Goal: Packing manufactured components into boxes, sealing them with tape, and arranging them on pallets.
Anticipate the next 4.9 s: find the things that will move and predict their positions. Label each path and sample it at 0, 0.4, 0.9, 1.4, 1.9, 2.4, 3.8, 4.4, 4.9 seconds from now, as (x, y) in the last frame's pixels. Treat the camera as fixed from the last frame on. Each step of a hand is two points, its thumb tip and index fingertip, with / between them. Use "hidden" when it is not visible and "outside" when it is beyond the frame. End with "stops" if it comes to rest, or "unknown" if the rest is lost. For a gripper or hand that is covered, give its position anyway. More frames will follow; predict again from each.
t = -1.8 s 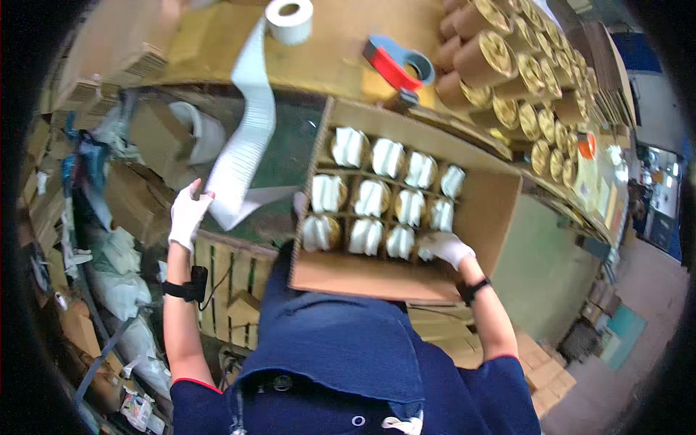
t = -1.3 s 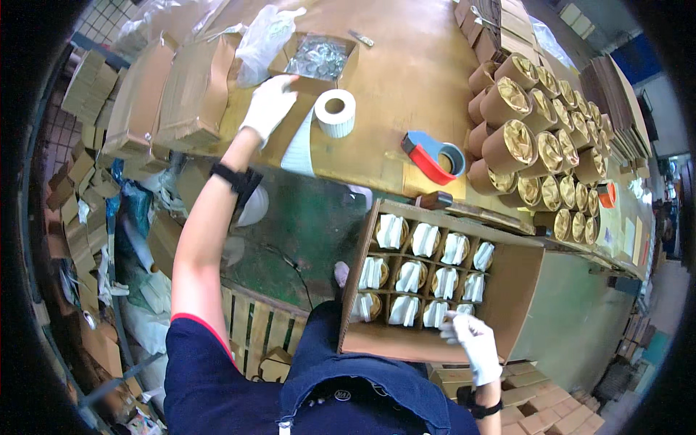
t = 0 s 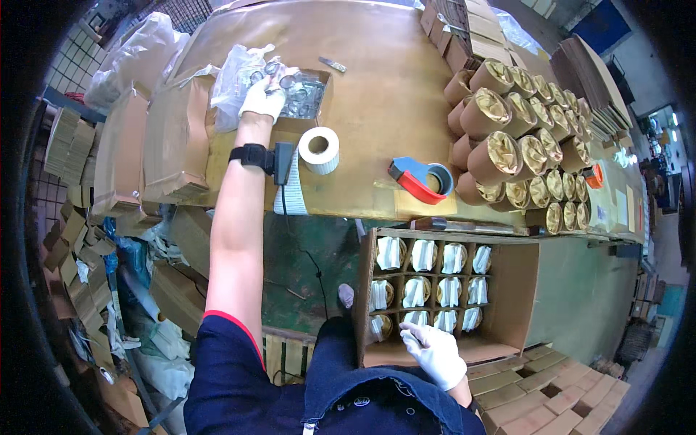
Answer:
bunch of clear bags with rings: (274, 78) (422, 259) (447, 292) (432, 303) (424, 314) (411, 298) (413, 306) (390, 328) (398, 323)
left hand: (252, 81)/(256, 75) (420, 262)/(429, 243) (448, 295)/(452, 289) (436, 304)/(439, 296) (427, 297)/(431, 301) (420, 297)/(421, 293) (419, 300)/(423, 289) (393, 319)/(397, 311) (398, 313)/(397, 308)
right hand: (404, 338)/(403, 326) (456, 282)/(451, 270) (464, 267)/(456, 269) (448, 276)/(445, 280) (424, 299)/(421, 295) (420, 273)/(420, 274) (414, 285)/(414, 281) (385, 281)/(385, 281) (404, 325)/(398, 319)

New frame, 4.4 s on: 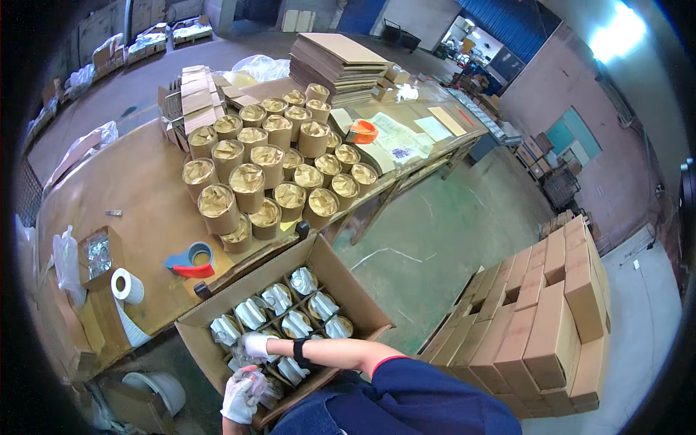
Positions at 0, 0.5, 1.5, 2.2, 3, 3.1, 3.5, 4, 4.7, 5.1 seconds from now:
bunch of clear bags with rings: (257, 385) (260, 378) (260, 372) (300, 396) (291, 390) (289, 388) (283, 371) (249, 372) (251, 377) hidden
left hand: (251, 377)/(252, 369) (251, 371)/(250, 368) (249, 371)/(247, 364) (294, 383)/(295, 384) (295, 385)/(294, 382) (291, 384)/(291, 379) (273, 370)/(274, 363) (233, 359)/(234, 351) (246, 376)/(246, 365) (185, 383)/(185, 370)
right hand: (243, 353)/(246, 353) (264, 377)/(261, 374) (282, 371)/(280, 371) (298, 349)/(300, 347) (323, 342)/(328, 337) (324, 336)/(334, 331) (303, 358)/(300, 356) (260, 378)/(263, 366) (261, 388)/(260, 392) (298, 364)/(300, 365)

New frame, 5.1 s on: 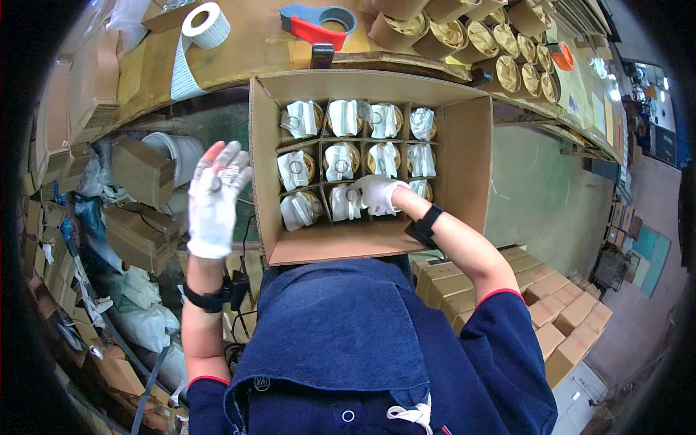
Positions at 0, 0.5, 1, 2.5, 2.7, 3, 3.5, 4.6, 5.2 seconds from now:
left hand: (215, 164)/(224, 145) (171, 48)/(176, 39) (161, 25)/(168, 10) (209, 197)/(214, 195) (210, 196)/(212, 196) (205, 214)/(208, 213) (188, 210)/(192, 208) (196, 205)/(199, 202) (195, 202)/(198, 200)
right hand: (358, 203)/(357, 205) (389, 191)/(394, 184) (342, 242)/(346, 229) (300, 293)/(296, 292) (308, 314)/(304, 318) (266, 225)/(273, 231) (298, 179)/(304, 179) (304, 191)/(309, 191) (308, 179)/(312, 187)

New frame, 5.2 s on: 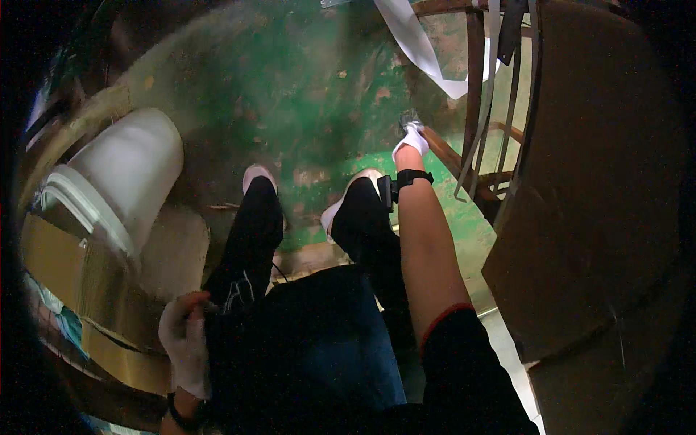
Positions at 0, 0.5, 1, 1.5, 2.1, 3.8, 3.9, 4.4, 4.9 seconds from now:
small clear bag with ring: (409, 121) outside hidden hidden hidden hidden hidden hidden hidden
left hand: (196, 309)/(200, 300) outside/(289, 434) unknown
right hand: (407, 119)/(413, 132) outside unknown

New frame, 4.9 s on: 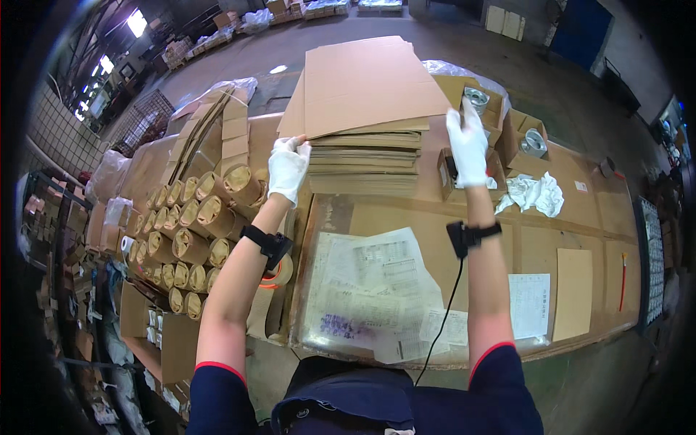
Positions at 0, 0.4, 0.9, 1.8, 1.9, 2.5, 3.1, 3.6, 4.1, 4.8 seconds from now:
cardboard carton with dividers: (161, 335) (161, 335) (161, 335) (161, 335) (161, 335) (161, 335) (160, 330) (170, 329) (178, 331) (167, 329)
flat cardboard sheet: (370, 87) (357, 92) (367, 115) (168, 341) (164, 339) (179, 321) (183, 326) (183, 326) hidden hidden
left hand: (304, 142)/(301, 140) (291, 130)/(292, 133) (315, 174)/(319, 187) (204, 426)/(205, 423) (201, 430)/(202, 427) (164, 392)/(165, 390) (129, 335)/(127, 324) (134, 347)/(132, 331) (147, 356)/(153, 346) (145, 313)/(135, 306)
right hand: (453, 112)/(465, 101) (430, 128)/(430, 127) (388, 208)/(375, 207) (163, 371)/(163, 365) (154, 364)/(155, 363) (160, 343)/(167, 330) (162, 351)/(154, 341) (161, 331)/(157, 316) (165, 335)/(160, 326) (163, 323)/(167, 321)

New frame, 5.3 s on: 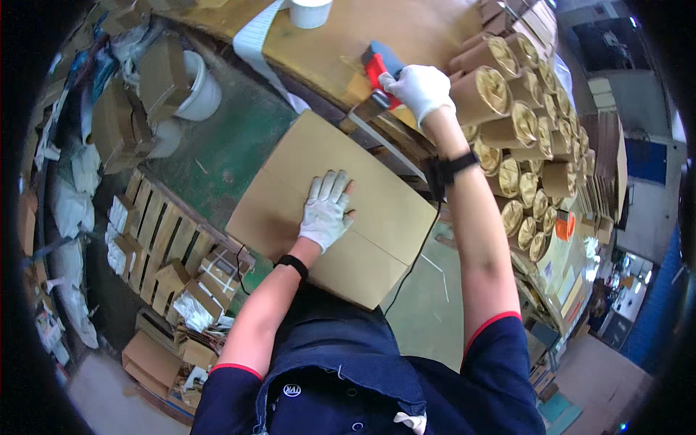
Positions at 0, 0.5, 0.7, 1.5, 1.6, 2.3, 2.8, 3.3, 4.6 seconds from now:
cardboard carton with dividers: (332, 212) (321, 213) (335, 213) (330, 212) (327, 212) (362, 217) (374, 230) (361, 230) (335, 224)
red and blue tape dispenser: (383, 74) (383, 224) (377, 245) (281, 191) (277, 194) (402, 267) (494, 224) (402, 73) (358, 51)
left hand: (352, 215)/(351, 183) (346, 213)/(343, 184) (338, 201)/(337, 181) (243, 151)/(244, 150) (246, 163)/(238, 151) (414, 261)/(407, 255) (342, 269)/(341, 264) (230, 225)/(236, 213) (216, 254)/(225, 251)
right hand: (385, 82)/(404, 88) (388, 234)/(386, 235) (377, 255)/(381, 256) (277, 196)/(301, 212) (274, 198)/(298, 215) (398, 270)/(407, 279) (520, 253)/(499, 254) (428, 97)/(430, 97) (408, 206)/(402, 205)

